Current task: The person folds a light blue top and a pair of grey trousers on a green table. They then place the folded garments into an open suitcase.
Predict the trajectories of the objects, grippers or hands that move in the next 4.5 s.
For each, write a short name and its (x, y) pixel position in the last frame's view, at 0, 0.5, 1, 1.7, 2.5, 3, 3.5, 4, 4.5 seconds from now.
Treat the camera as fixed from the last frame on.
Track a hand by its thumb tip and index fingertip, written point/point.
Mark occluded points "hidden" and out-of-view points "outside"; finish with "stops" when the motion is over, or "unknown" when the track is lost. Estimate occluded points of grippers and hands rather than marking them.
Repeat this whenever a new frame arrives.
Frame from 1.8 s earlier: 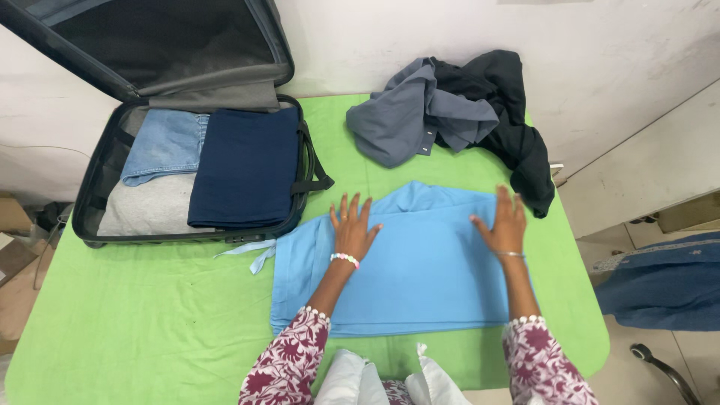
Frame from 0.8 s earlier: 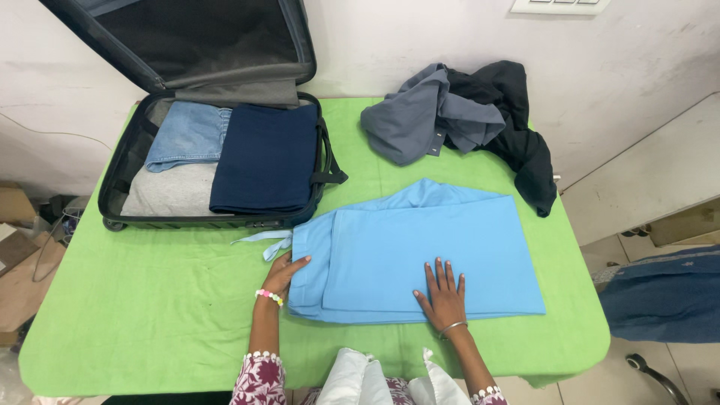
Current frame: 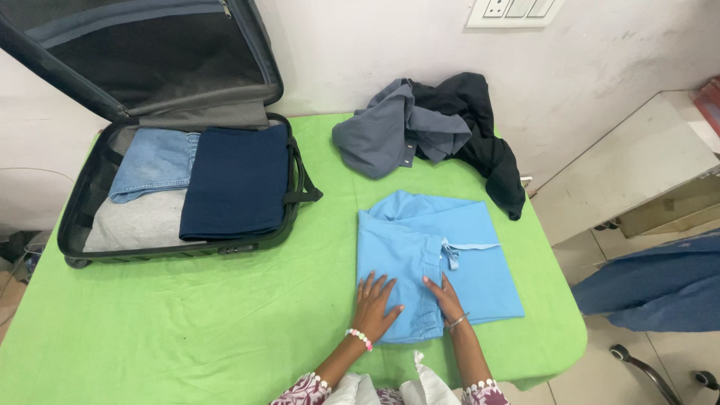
light blue drawstring garment: (436, 264) (433, 261) (435, 265) (444, 265) (446, 258) (393, 268) stops
left hand: (402, 307)/(394, 279) (382, 303)/(368, 277) (393, 322)/(380, 292) (421, 340)/(429, 308) (417, 273)/(407, 233) (353, 287)/(342, 259) (351, 292)/(340, 270) stops
right hand: (425, 279)/(427, 268) (398, 279)/(398, 250) (428, 259)/(444, 235) (477, 251)/(478, 232) (485, 255)/(496, 225) (441, 278)/(453, 260) (440, 295)/(458, 295) (428, 238)/(449, 223) (433, 222)/(439, 235)

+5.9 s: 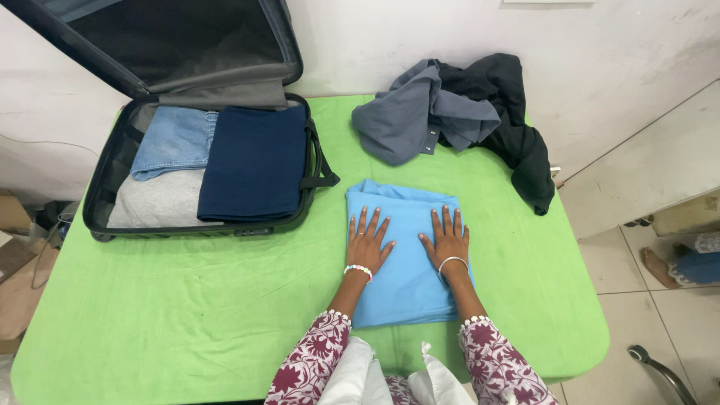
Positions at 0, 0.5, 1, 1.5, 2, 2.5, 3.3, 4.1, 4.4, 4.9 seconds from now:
light blue drawstring garment: (406, 255) (406, 255) (407, 255) (412, 251) (429, 247) (392, 275) (331, 238) (166, 169) (168, 157) (155, 148)
left hand: (394, 242)/(387, 217) (369, 270)/(359, 248) (365, 281)/(347, 259) (395, 278)/(374, 246) (350, 243)/(375, 235) (350, 276)/(342, 266) (279, 249)/(277, 228) (122, 171)/(120, 160) (127, 165)/(116, 145) (100, 154)/(98, 142)
right hand: (420, 236)/(435, 210) (447, 275)/(464, 251) (450, 276)/(471, 256) (464, 260)/(460, 248) (403, 275)/(397, 236) (371, 296)/(372, 273) (384, 249)/(388, 209) (201, 180)/(210, 149) (207, 179)/(215, 146) (203, 182)/(207, 142)

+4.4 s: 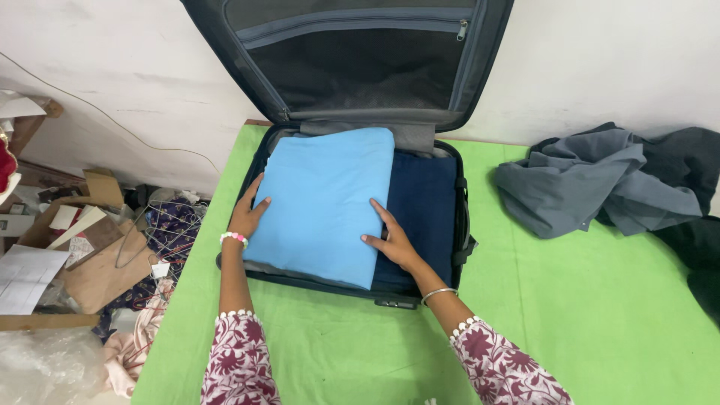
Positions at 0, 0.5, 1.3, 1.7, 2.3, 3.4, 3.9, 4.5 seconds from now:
light blue drawstring garment: (322, 205) (319, 199) (316, 201) (316, 201) (314, 199) (337, 206) stops
left hand: (269, 200)/(262, 176) (254, 190)/(254, 176) (257, 235)/(254, 178) (325, 180)/(305, 148) (323, 176)/(308, 149) (321, 172)/(304, 147) (392, 215)/(367, 191) (601, 308)/(585, 273)
right hand: (361, 237)/(371, 199) (362, 244)/(368, 197) (361, 270)/(359, 207) (348, 221)/(367, 180) (334, 216)/(354, 164) (350, 277)/(372, 218) (505, 298)/(515, 266) (628, 348)/(657, 323)

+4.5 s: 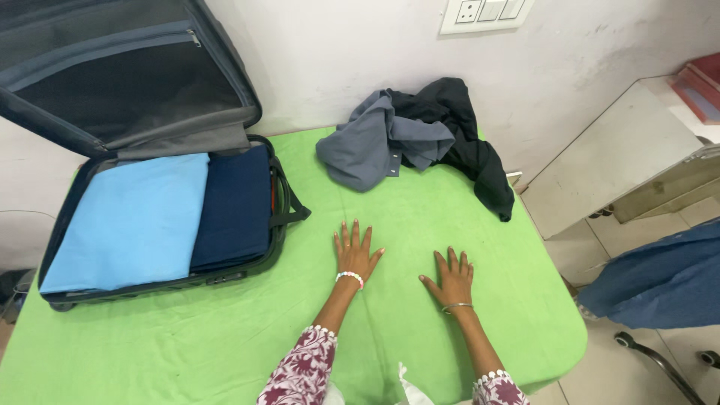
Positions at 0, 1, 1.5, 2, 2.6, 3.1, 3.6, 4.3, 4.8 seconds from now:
grey trousers: (378, 141) (385, 163) (404, 244) (399, 278) (399, 316) (401, 317) (397, 311) (402, 266) (451, 148)
left hand: (383, 248)/(369, 224) (379, 268)/(367, 245) (366, 265)/(338, 243) (358, 270)/(330, 244) (309, 333)/(290, 305) (337, 303)/(311, 278) (331, 300)/(317, 291) (334, 214)/(324, 204) (322, 217)/(339, 199)
right hand: (422, 278)/(438, 252) (372, 191)/(369, 182) (399, 319)/(404, 304) (393, 330)/(403, 318) (471, 315)/(474, 306) (441, 288)/(443, 268) (415, 270)/(425, 257) (444, 181)/(443, 182) (574, 180)/(578, 169)

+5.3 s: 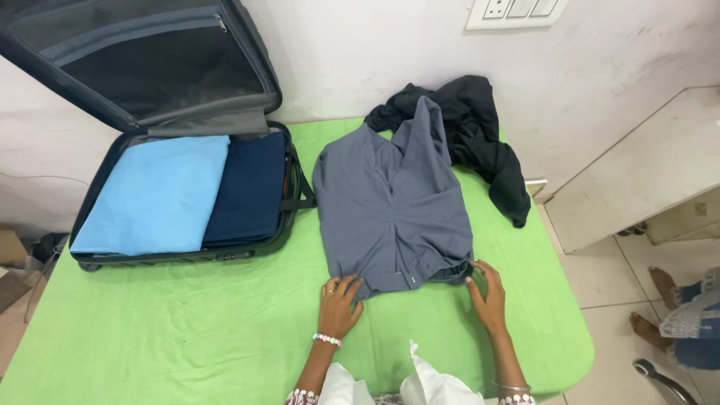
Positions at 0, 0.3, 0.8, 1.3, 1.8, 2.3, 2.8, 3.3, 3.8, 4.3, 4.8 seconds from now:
left hand: (359, 304)/(358, 282) (366, 300)/(360, 282) (374, 301)/(374, 283) (378, 256)/(378, 255) (408, 288)/(413, 277) (423, 272)/(423, 271) (422, 282)/(430, 275) (415, 285)/(424, 277) (421, 282)/(423, 277) (425, 286)/(430, 280) (414, 288)/(423, 282)
right hand: (467, 282)/(471, 267) (458, 273)/(467, 263) (442, 306)/(442, 284) (422, 279)/(423, 272) (447, 287)/(444, 282) (441, 287)/(437, 280) (437, 283)/(436, 277) (434, 283)/(434, 277) (436, 282)/(434, 277) (439, 282)/(437, 277) (431, 285)/(431, 279)

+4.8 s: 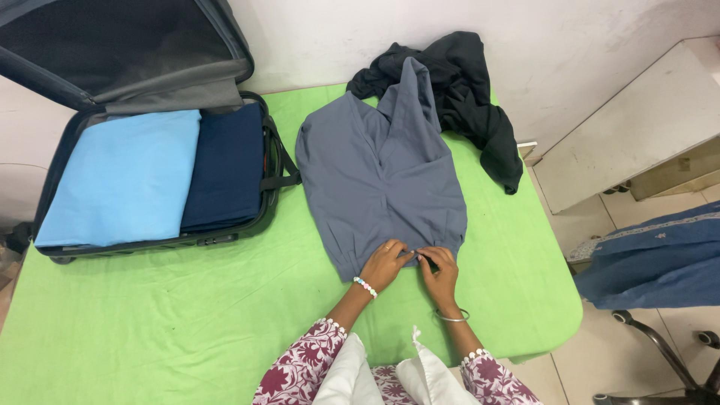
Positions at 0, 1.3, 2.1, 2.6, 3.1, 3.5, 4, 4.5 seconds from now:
grey trousers: (384, 180) (382, 178) (381, 178) (381, 179) (381, 177) (382, 181) (380, 193) (381, 195)
left hand: (403, 261)/(412, 254) (383, 249)/(386, 241) (387, 250)/(388, 236) (383, 254)/(386, 242) (359, 270)/(363, 255) (336, 264)/(342, 250) (327, 297)/(312, 270) (339, 283)/(320, 266)
right hand: (420, 257)/(420, 251) (395, 260)/(392, 252) (396, 261)/(399, 257) (396, 260)/(401, 258) (421, 264)/(422, 252) (459, 273)/(450, 254) (449, 295)/(453, 269) (444, 279)/(452, 269)

